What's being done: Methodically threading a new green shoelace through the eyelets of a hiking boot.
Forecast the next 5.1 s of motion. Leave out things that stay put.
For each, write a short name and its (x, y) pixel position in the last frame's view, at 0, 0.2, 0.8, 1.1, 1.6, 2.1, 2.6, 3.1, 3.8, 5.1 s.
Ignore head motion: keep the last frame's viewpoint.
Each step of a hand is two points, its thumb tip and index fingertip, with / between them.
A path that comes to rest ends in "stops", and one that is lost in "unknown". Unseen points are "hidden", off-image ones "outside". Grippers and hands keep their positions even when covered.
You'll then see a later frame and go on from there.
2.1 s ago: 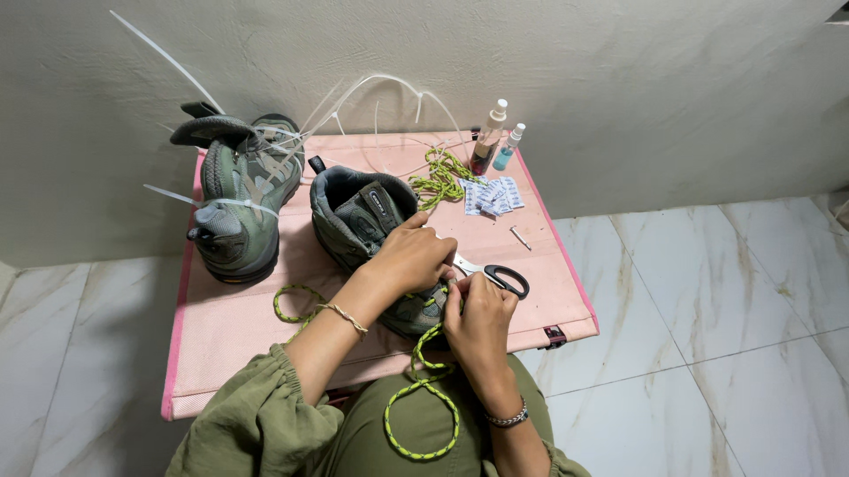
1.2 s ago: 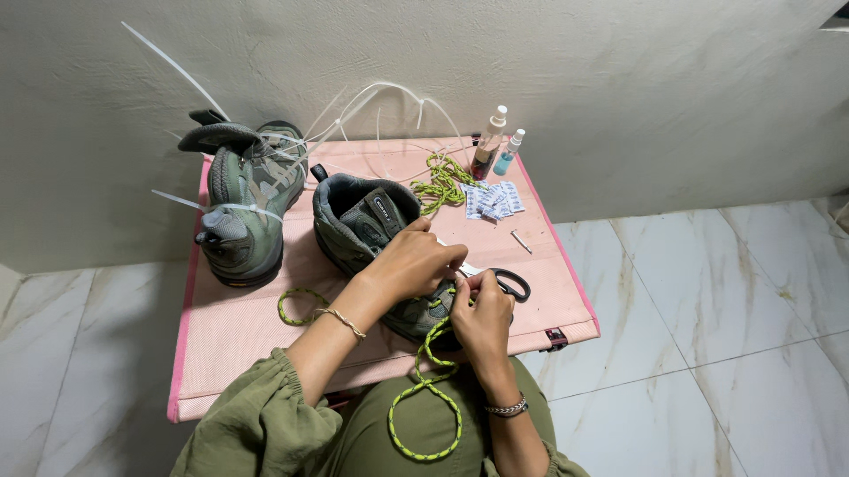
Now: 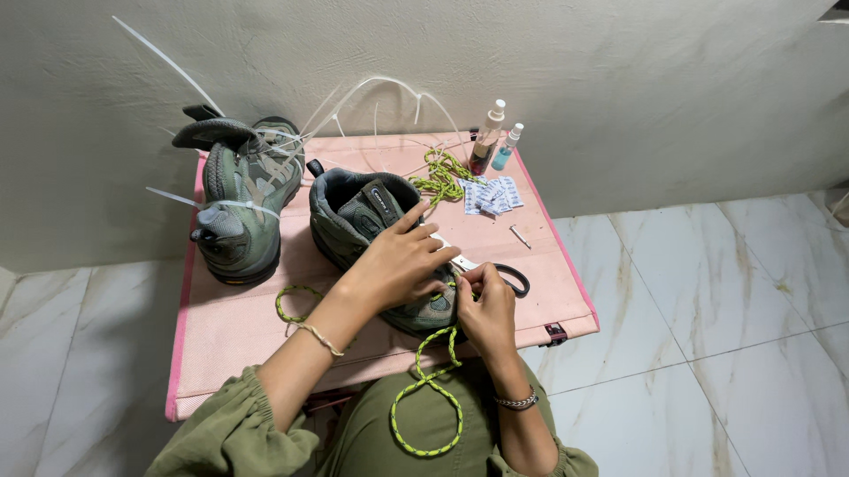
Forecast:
left hand: (445, 290)/(449, 257) (413, 338)/(446, 263) (399, 321)/(443, 263) (406, 308)/(447, 260) (398, 328)/(451, 261) (402, 315)/(446, 254) (394, 322)/(440, 247) (398, 323)/(444, 251) (402, 318)/(448, 256) (377, 329)/(438, 280)
right hand: (460, 279)/(461, 281) (460, 276)/(461, 282) (455, 281)/(459, 287) (455, 283)/(460, 288) (460, 278)/(464, 291) (455, 270)/(461, 277) (455, 278)/(461, 275) (452, 270)/(455, 270) (447, 270)/(450, 259) (428, 256)/(431, 260)

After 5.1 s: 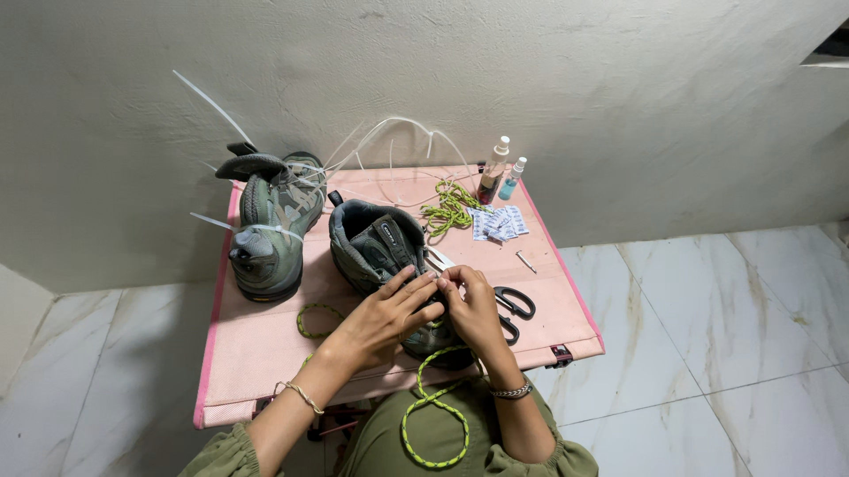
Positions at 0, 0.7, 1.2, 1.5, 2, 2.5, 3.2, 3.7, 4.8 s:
long neon green shoelace: (422, 375) (417, 380) (421, 379) (421, 379) (423, 377) (421, 376) (440, 360) (445, 344) (456, 334)
left hand: (391, 348)/(449, 300) (434, 320)/(435, 298) (447, 315)/(441, 310) (453, 308)/(448, 309) (451, 292)/(449, 282) (457, 308)/(448, 297) (463, 287)/(452, 277) (454, 280)/(450, 278) (451, 289)/(455, 289)
right hand: (440, 279)/(442, 282) (433, 294)/(433, 293) (446, 292)/(441, 293) (449, 304)/(446, 303) (441, 302)/(450, 304) (458, 285)/(457, 291) (457, 287)/(453, 289) (484, 270)/(480, 267) (473, 275)/(468, 274)

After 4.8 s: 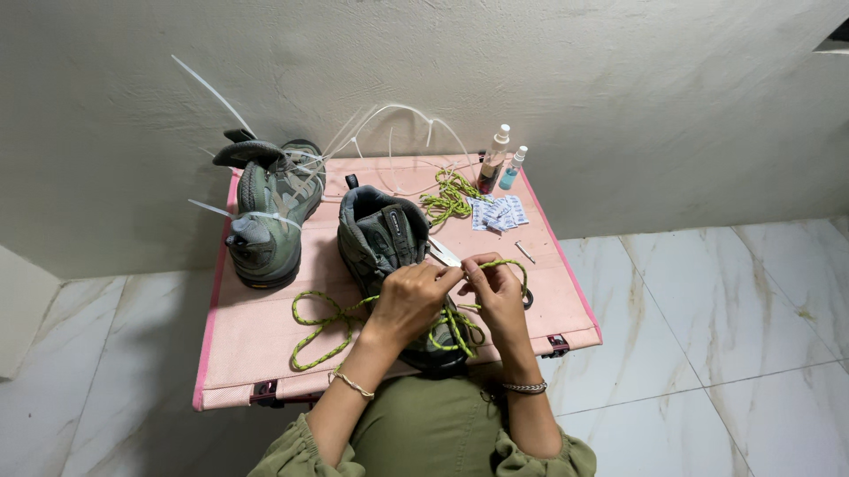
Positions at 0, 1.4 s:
left hand: (447, 276)/(451, 276) (438, 298)/(432, 291)
right hand: (469, 263)/(464, 262) (444, 278)/(441, 284)

